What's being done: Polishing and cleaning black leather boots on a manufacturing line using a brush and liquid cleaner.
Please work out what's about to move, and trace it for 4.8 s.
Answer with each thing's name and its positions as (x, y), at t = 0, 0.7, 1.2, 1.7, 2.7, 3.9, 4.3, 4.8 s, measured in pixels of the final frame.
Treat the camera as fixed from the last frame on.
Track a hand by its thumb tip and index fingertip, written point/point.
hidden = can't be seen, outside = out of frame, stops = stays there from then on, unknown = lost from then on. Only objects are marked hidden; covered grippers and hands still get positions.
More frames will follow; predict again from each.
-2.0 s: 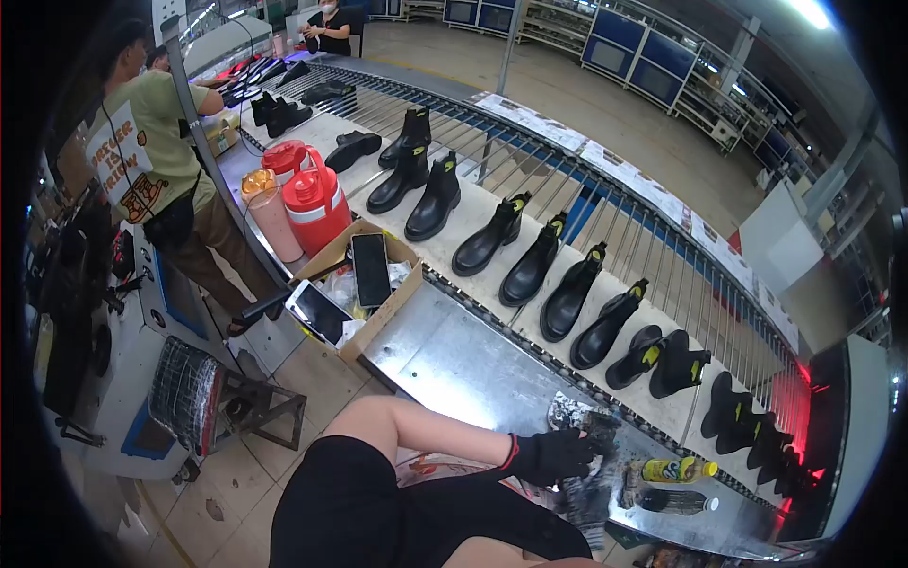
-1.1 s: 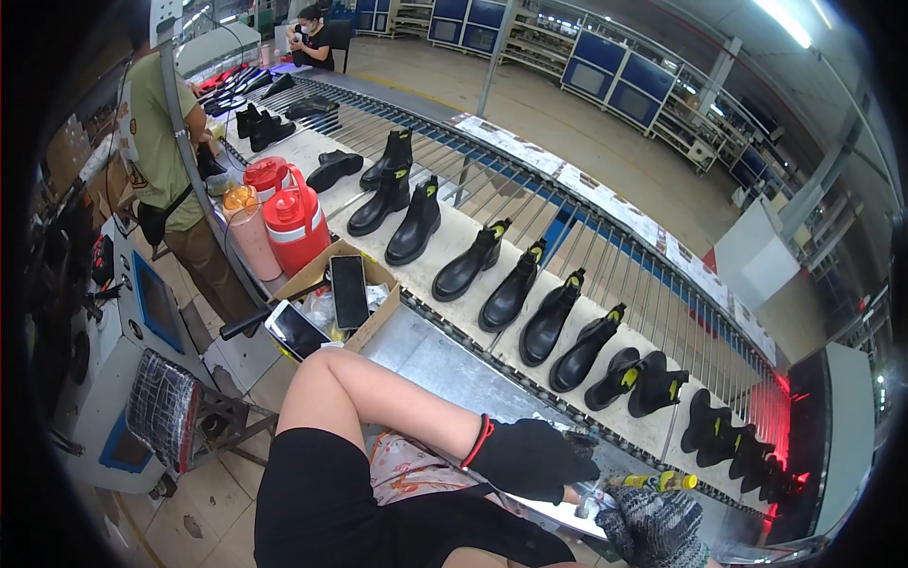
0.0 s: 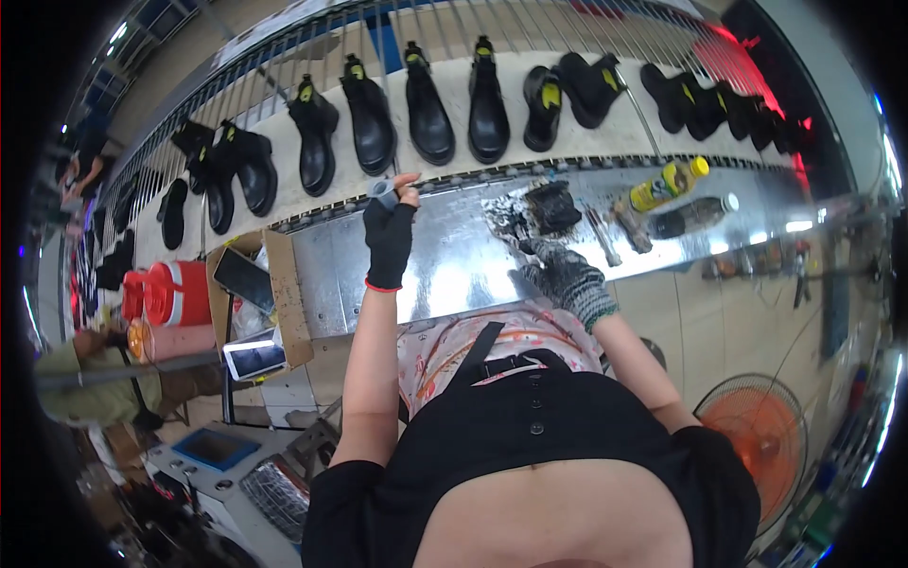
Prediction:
plastic bottle of black liquid: (690, 217) (688, 217) (671, 237) (514, 270) (619, 151) (613, 133) (613, 129) (611, 139)
white bottle cap: (729, 203) (729, 202) (733, 179) (462, 219) hidden hidden hidden hidden
syringe applicator barrel: (383, 192) (376, 232) (416, 245) (436, 226) (528, 221) (527, 214) stops
left hand: (412, 195)/(415, 178) (404, 225)/(407, 209) (448, 242)/(454, 221) (464, 223)/(468, 213) (535, 237)/(533, 227) (541, 232)/(538, 215) stops
right hand: (523, 269)/(529, 246) (690, 213)/(711, 208) (664, 227)/(691, 196) (524, 302)/(525, 244) (600, 169)/(560, 138) (598, 152)/(547, 126) stops

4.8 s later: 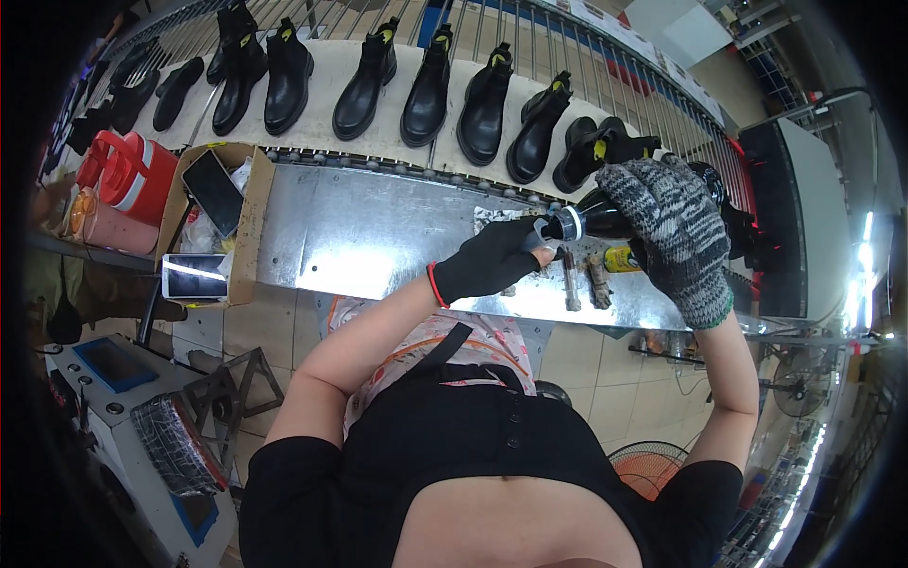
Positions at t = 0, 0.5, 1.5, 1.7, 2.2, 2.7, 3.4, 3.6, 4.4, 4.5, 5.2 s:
plastic bottle of black liquid: (647, 204) (638, 219) (569, 284) (529, 276) (553, 265) (564, 305) (689, 303) (663, 291) stops
white bottle cap: hidden hidden (530, 195) (544, 193) (566, 225) (591, 266) (733, 304) (708, 294) stops
syringe applicator barrel: (541, 234) (542, 233) (502, 187) (517, 184) (562, 198) (586, 225) (441, 198) (433, 198) (389, 194) (399, 191) (478, 215)
white syringe plunger: (508, 290) (508, 290) (508, 290) (508, 290) (508, 290) (508, 290) (508, 290) (508, 290) (508, 290) (508, 290) (562, 273)
left hand: (552, 257)/(543, 243) (553, 253)/(550, 242) (531, 205)/(539, 178) (541, 199)/(557, 182) (560, 219)/(547, 193) (588, 282)/(608, 268) (464, 215)/(477, 181) (458, 214)/(470, 180) (422, 193)/(433, 181) (427, 196)/(440, 185) (494, 230)/(477, 238)
right hand: (634, 214)/(614, 173) (635, 227)/(614, 178) (575, 259)/(555, 232) (524, 284)/(547, 225) (535, 284)/(574, 229) (554, 290)/(559, 263) (700, 299)/(717, 311) (676, 286)/(692, 292) (607, 313)/(611, 295) (530, 314)/(530, 294) (550, 290)/(569, 265)

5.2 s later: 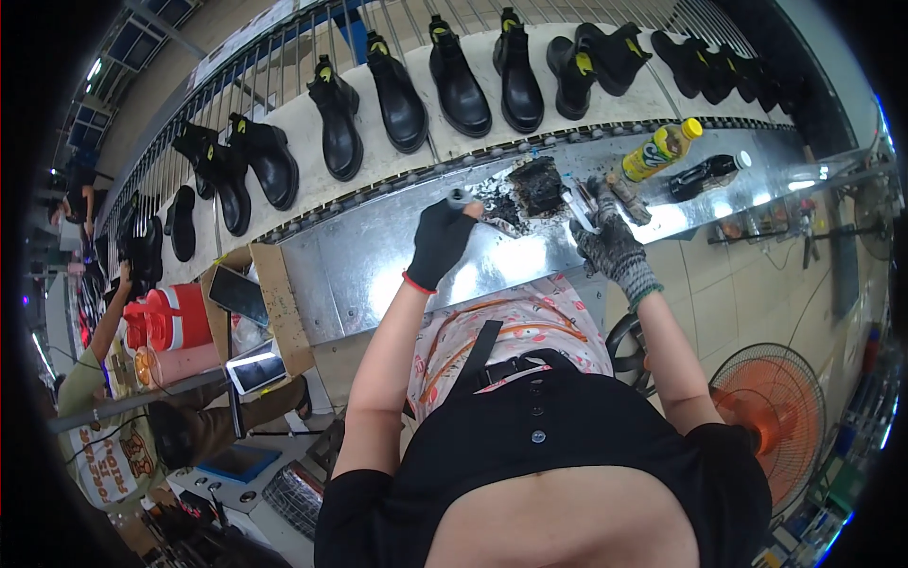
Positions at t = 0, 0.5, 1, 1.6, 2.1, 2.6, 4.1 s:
black leather ankle boot: (518, 78) (518, 78) (518, 78) (518, 78) (518, 78) (512, 90) (395, 247)
syringe applicator barrel: (458, 199) (530, 197) (560, 211) (557, 218) (572, 215) (555, 223) (577, 222)
left hand: (479, 206)/(472, 220) (532, 210)/(521, 208) (545, 225)/(545, 214) (539, 220)/(550, 177) (403, 127)/(470, 114) (534, 61)/(492, 47) (406, 246)/(370, 233)
right hand: (575, 234)/(586, 198) (584, 211)/(586, 185) (604, 224)/(598, 200) (575, 254)/(584, 224) (551, 236)/(566, 225) (543, 244)/(553, 231) (568, 244)/(571, 248)

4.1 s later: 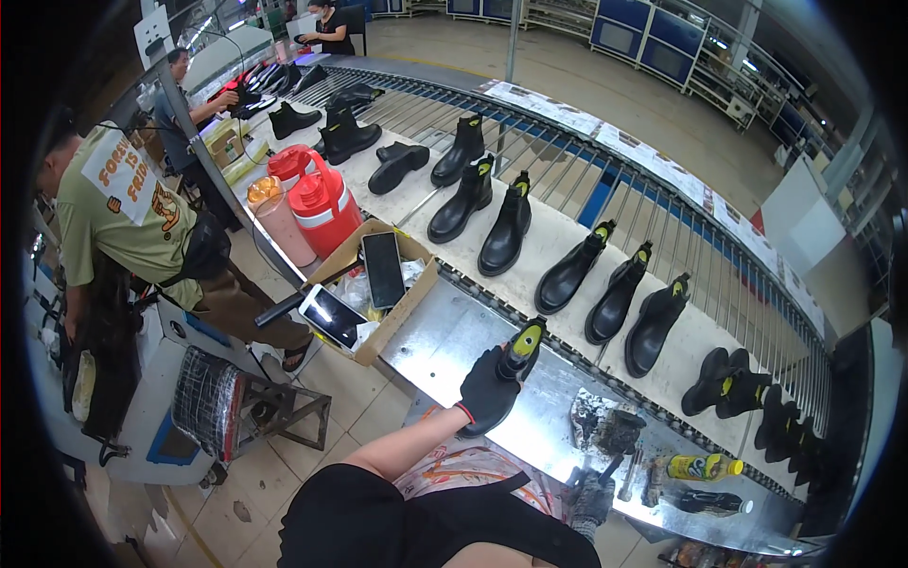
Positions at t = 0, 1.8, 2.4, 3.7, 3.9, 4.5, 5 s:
black leather ankle boot: (508, 372) (568, 400) (568, 400) (568, 400) (568, 400) (519, 387) (519, 385)
syringe applicator barrel: (611, 466) (591, 454) (591, 462) (607, 477) (618, 474) (604, 469) (617, 466)
left hand: (516, 380)/(505, 347) (592, 461)/(584, 462) (585, 456)/(583, 451) (586, 391)/(602, 357) (539, 306)/(551, 283) (530, 287)/(540, 318) (534, 289)/(534, 331)
right hand: (593, 474)/(591, 478) (566, 482)/(575, 476) (579, 488)/(566, 486) (592, 494)/(591, 490) (605, 489)/(598, 485) (594, 485)/(585, 486) (611, 484)/(623, 483)

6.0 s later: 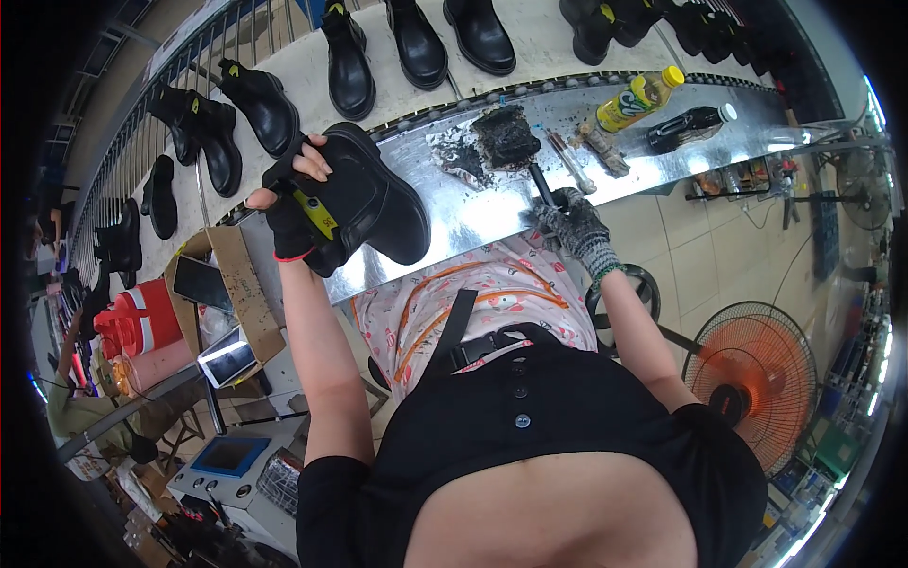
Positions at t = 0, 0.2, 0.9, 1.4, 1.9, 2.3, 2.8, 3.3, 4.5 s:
black leather ankle boot: (363, 199) (366, 201) (365, 204) (370, 205) (363, 210) (361, 213) (355, 222) (347, 225) (363, 225)
syringe applicator barrel: (541, 185) (544, 188) (548, 187) (556, 185) (552, 180) (559, 156) (511, 137) (539, 184) (428, 169)
left hand: (241, 212)/(323, 180) (248, 212)/(333, 180) (237, 244)/(323, 201) (248, 253)/(337, 206) (255, 259)/(346, 213) (264, 257)/(355, 220) (268, 261)/(356, 229) (264, 260)/(352, 229) (272, 263)/(361, 234)
right hand: (535, 213)/(548, 207) (532, 218)/(551, 197) (548, 206)/(548, 187) (548, 203)/(548, 190) (545, 195)/(542, 186) (565, 189)/(572, 178) (547, 214)/(532, 174) (548, 221)/(559, 185) (509, 229)/(478, 181)

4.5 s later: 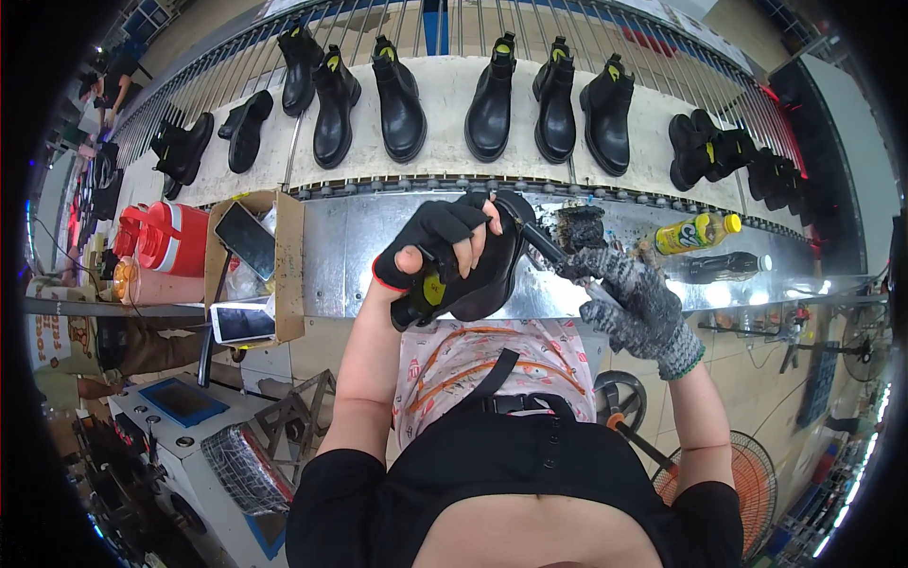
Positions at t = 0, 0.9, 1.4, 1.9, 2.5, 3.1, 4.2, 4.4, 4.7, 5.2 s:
black leather ankle boot: (475, 267) (415, 232) (422, 228) (424, 228) (425, 229) (448, 241) (464, 266) (466, 267) (470, 265) (474, 249)
syringe applicator barrel: (539, 241) (486, 258) (499, 278) (504, 282) (510, 281) (532, 259) (511, 279) (519, 288) (537, 308) (550, 313)
left hand: (388, 265)/(457, 271) (306, 193)/(374, 207) (310, 172)/(368, 184) (311, 167)/(368, 178) (356, 171)/(362, 171) (432, 234)/(382, 222) (448, 321)/(425, 291) (458, 327)/(445, 295) (470, 320)/(460, 294) (470, 296)/(470, 275)
right hand: (586, 315)/(576, 268) (515, 309)/(506, 281) (523, 318)/(515, 295) (528, 313)/(521, 298) (532, 303)/(522, 295) (541, 285)/(539, 273) (530, 317)/(527, 294) (543, 324)/(539, 304) (554, 368)/(551, 330) (562, 386)/(564, 345)

